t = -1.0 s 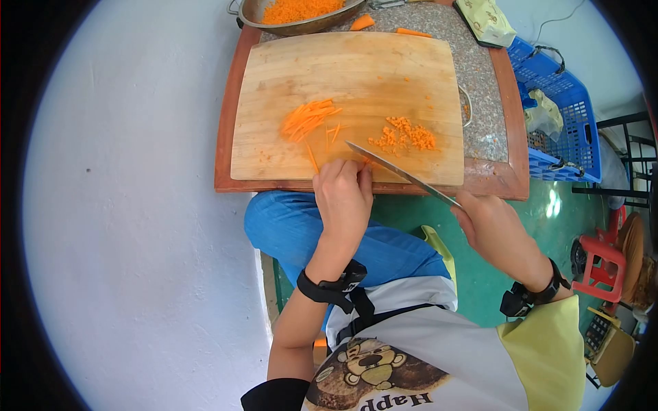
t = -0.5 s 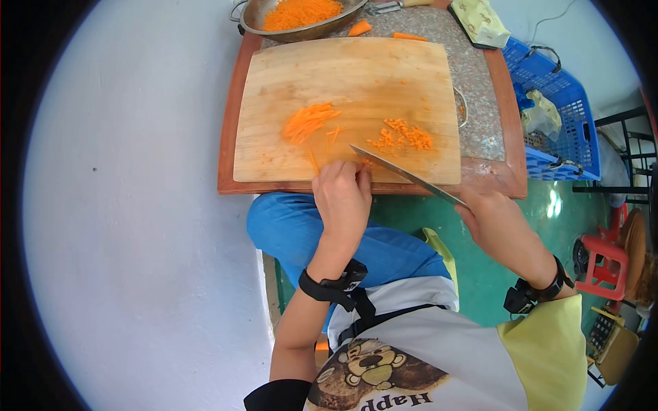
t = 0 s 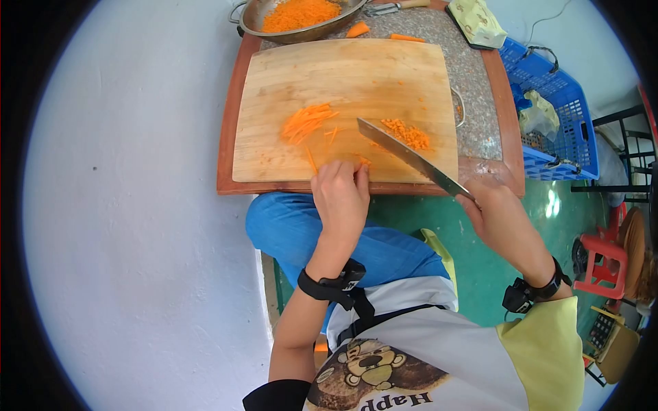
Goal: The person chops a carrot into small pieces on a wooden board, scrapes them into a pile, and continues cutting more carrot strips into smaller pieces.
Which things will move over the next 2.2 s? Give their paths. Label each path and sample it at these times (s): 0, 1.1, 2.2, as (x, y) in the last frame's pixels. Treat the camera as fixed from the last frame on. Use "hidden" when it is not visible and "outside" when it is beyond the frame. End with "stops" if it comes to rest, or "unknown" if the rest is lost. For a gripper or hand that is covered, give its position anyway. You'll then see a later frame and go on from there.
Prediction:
steel kitchen knife: (419, 162) (408, 169) (412, 178)

